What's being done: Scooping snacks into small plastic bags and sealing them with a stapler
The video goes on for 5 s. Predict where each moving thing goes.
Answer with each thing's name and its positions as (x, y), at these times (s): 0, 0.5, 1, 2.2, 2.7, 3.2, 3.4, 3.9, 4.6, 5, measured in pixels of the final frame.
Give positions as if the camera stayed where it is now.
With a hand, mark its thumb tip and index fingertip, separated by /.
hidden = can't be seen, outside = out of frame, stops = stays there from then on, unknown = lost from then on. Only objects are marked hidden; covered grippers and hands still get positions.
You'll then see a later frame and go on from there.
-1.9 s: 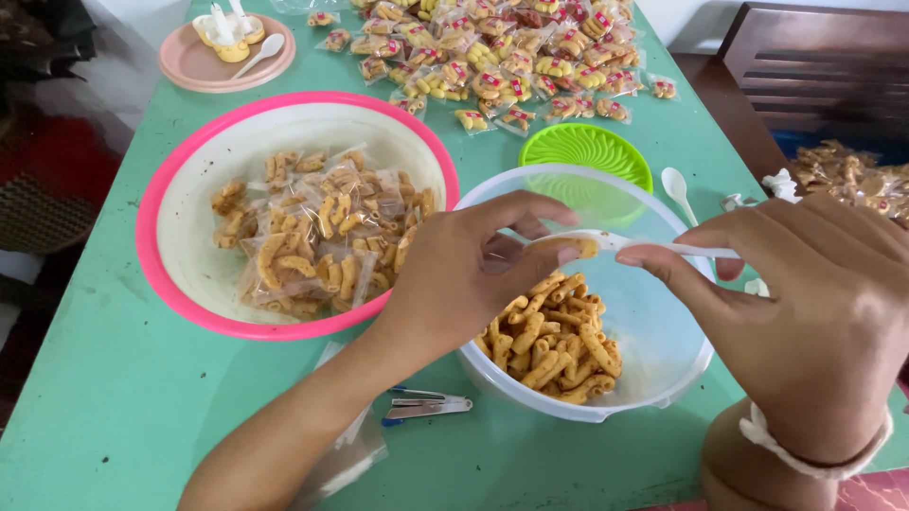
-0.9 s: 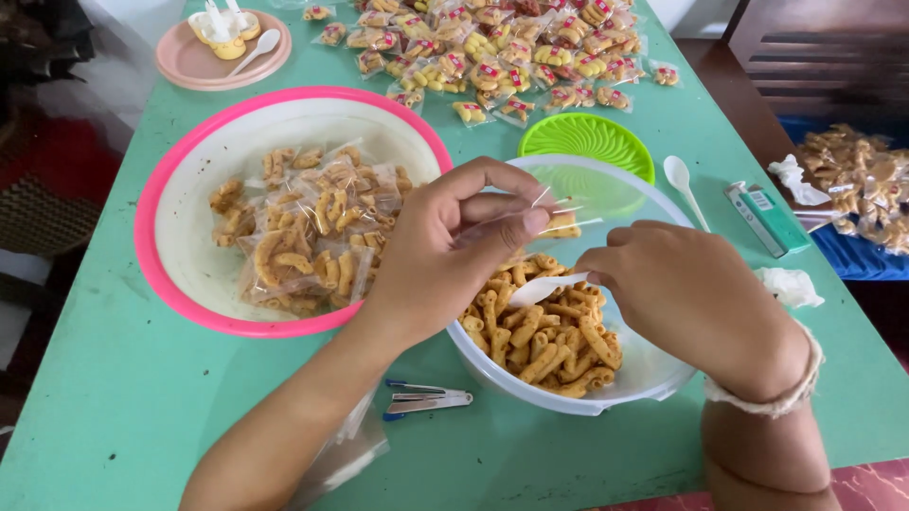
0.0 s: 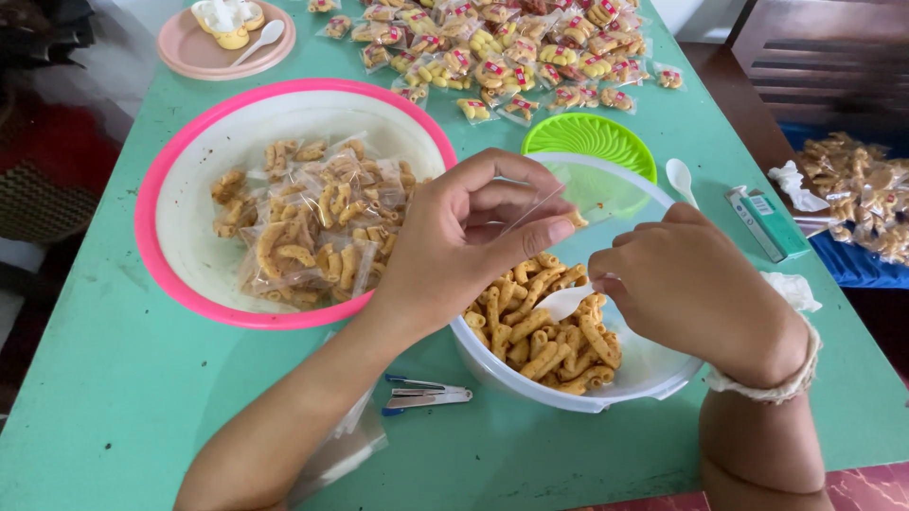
small clear plastic snack bag: (554, 210) (549, 210) (546, 209) (551, 211) (549, 211) (550, 210) (551, 212) (560, 232) (563, 247) (560, 247)
white plastic spoon: (577, 297) (589, 303) (579, 309) (556, 331) (560, 322) (577, 292) (617, 279) (729, 227) (700, 222) (704, 221)
left hand: (563, 229)/(558, 197) (568, 232)/(558, 199) (569, 227)/(561, 198) (567, 225)/(558, 201) (567, 227)/(558, 199) (568, 228)/(560, 197) (570, 232)/(556, 193) (582, 249)/(570, 192) (592, 269)/(582, 209) (590, 265)/(581, 204)
right hand: (609, 276)/(615, 297) (634, 275)/(620, 299) (617, 287)/(600, 305) (594, 305)/(571, 325) (590, 302)/(570, 316) (613, 274)/(586, 281) (657, 263)/(636, 272) (772, 212)/(747, 218) (734, 212)/(716, 213) (739, 213)/(716, 212)

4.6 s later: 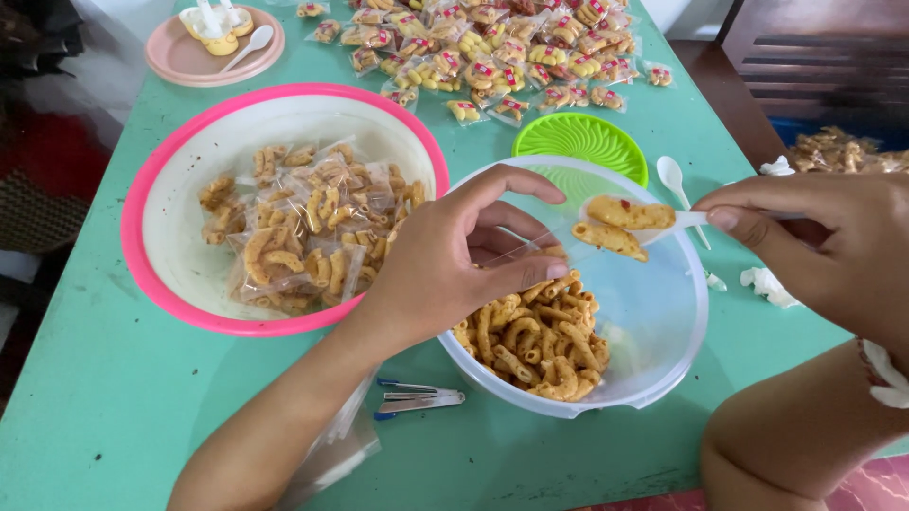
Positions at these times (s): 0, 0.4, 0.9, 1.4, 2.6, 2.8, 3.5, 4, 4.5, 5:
small clear plastic snack bag: (540, 247) (537, 247) (536, 246) (527, 259) (517, 265) (521, 266) (525, 269) (533, 270) (533, 267) (537, 262)
white plastic spoon: (682, 219) (685, 217) (674, 214) (681, 204) (646, 208) (645, 208) (614, 208) (612, 214) (638, 209) (657, 200)
left hand: (568, 269)/(559, 208) (566, 265)/(558, 204) (563, 259)/(561, 204) (549, 260)/(562, 199) (539, 259)/(562, 199) (539, 257)/(561, 200) (554, 265)/(564, 207) (550, 265)/(564, 209) (548, 266)/(564, 206) (546, 256)/(559, 204)
right hand: (715, 208)/(697, 210) (720, 208)/(698, 208) (670, 265)/(683, 206) (682, 211)/(684, 177) (620, 254)/(655, 179) (619, 235)/(655, 183) (613, 211)/(627, 189) (608, 224)/(621, 195) (610, 225)/(674, 202) (663, 198)/(697, 177)

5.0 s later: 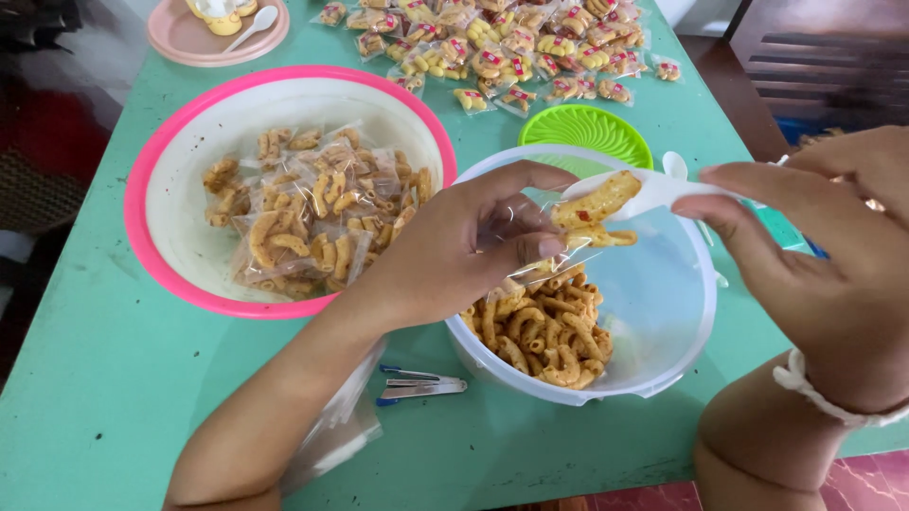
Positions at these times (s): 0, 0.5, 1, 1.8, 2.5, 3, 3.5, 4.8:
small clear plastic snack bag: (548, 250) (545, 231) (548, 214) (545, 218) (543, 217) (543, 218) (538, 215) (528, 216)
white plastic spoon: (670, 190) (781, 151) (780, 185) (712, 193) (688, 171) (561, 266) (537, 301) (563, 320)
left hand: (559, 243)/(572, 192) (563, 236)/(578, 178) (561, 228)/(574, 167) (566, 240)/(579, 180) (569, 238)/(579, 181) (570, 238)/(578, 181) (571, 232)/(577, 176) (565, 224)/(569, 166)
right hand: (677, 189)/(712, 168) (814, 166)/(798, 180) (811, 211)/(782, 208) (732, 202)/(765, 178) (738, 163)/(728, 159) (646, 275)/(562, 260) (594, 291)/(554, 315) (595, 303)/(557, 327)

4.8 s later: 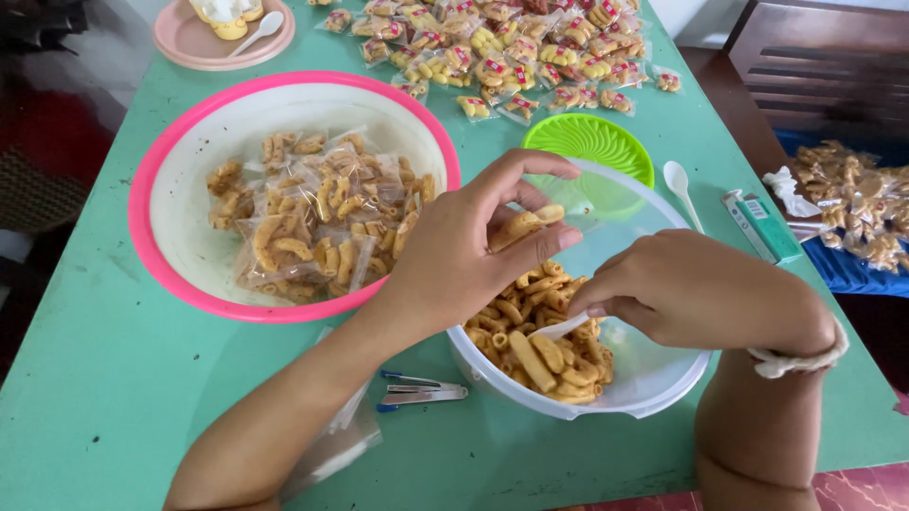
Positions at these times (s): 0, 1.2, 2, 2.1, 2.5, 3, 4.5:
white plastic spoon: (565, 325) (560, 320) (682, 226) (695, 214) (681, 215) (653, 212) (733, 157)
left hand: (572, 230)/(574, 174) (575, 230)/(574, 172) (580, 253)/(576, 182) (582, 255)/(577, 184) (582, 257)/(577, 183) (582, 255)/(578, 183) (538, 191)/(576, 145)
right hand: (598, 309)/(560, 332) (607, 294)/(566, 309) (732, 207)/(704, 214) (746, 197)/(722, 202) (736, 201)/(715, 205) (707, 199)/(689, 198) (801, 158)/(779, 162)

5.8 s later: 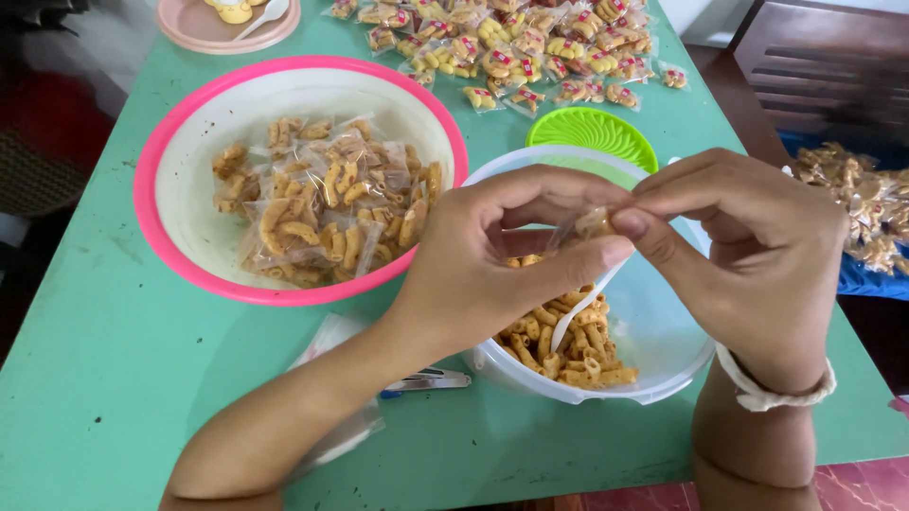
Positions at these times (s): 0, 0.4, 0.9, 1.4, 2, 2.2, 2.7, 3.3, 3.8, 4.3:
small clear plastic snack bag: (585, 231) (578, 247) (580, 266) (584, 244) (578, 249) (584, 258) (579, 247) (584, 259) (598, 253) (602, 248)
left hand: (621, 247)/(629, 208) (591, 221)/(603, 197) (596, 227)/(605, 193) (589, 215)/(611, 199) (564, 197)/(582, 135) (567, 199)/(595, 184) (577, 202)/(599, 182) (566, 229)/(592, 209) (592, 248)/(600, 220) (571, 224)/(585, 236)
right hand: (614, 217)/(624, 206) (606, 229)/(616, 217) (610, 229)/(639, 214) (631, 225)/(658, 213) (639, 190)/(648, 159) (649, 198)/(658, 188) (642, 201)/(687, 152) (630, 223)/(628, 206) (647, 208)/(641, 214) (634, 223)/(656, 214)

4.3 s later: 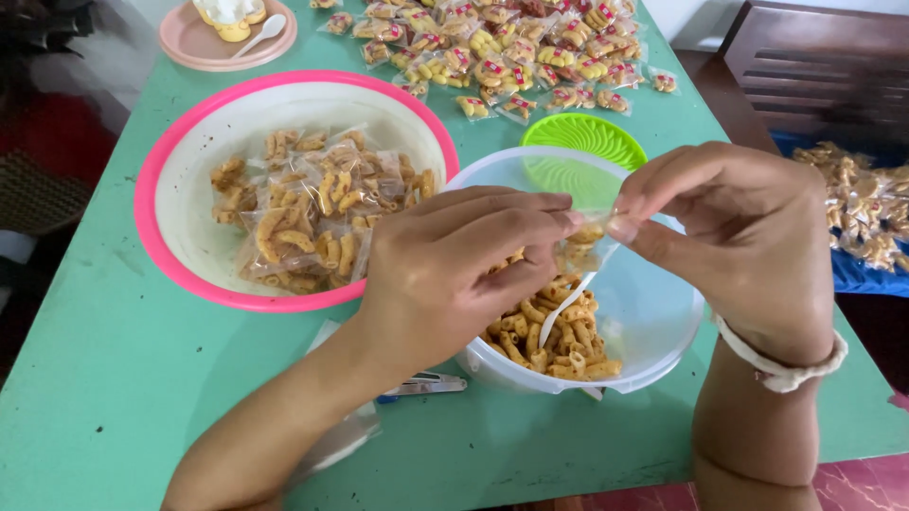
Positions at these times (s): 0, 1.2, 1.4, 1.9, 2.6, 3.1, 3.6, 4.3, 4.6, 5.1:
small clear plastic snack bag: (579, 247) (597, 298) (597, 273) (548, 226) (459, 169) (468, 165) (491, 178) (510, 198) (512, 204) (514, 208)
blue and silver stapler: (426, 385) (426, 385) (426, 385) (426, 385) (396, 388) (430, 464) (641, 187) (613, 222) (604, 227) (621, 232)
left hand: (548, 225)/(559, 235) (614, 296)/(609, 293) (612, 314)/(606, 167) (611, 274)/(548, 84) (526, 194)/(467, 68) (521, 193)/(491, 73) (547, 211)/(522, 103) (549, 239)/(541, 114) (544, 248)/(543, 121) (567, 255)/(545, 127)
right hand: (612, 222)/(632, 213) (641, 297)/(629, 317) (649, 288)/(659, 292) (608, 261)/(611, 274) (413, 431)/(403, 364) (452, 468)/(418, 429) (641, 208)/(623, 163) (601, 252)/(609, 221) (588, 260)/(598, 217) (607, 266)/(607, 222)

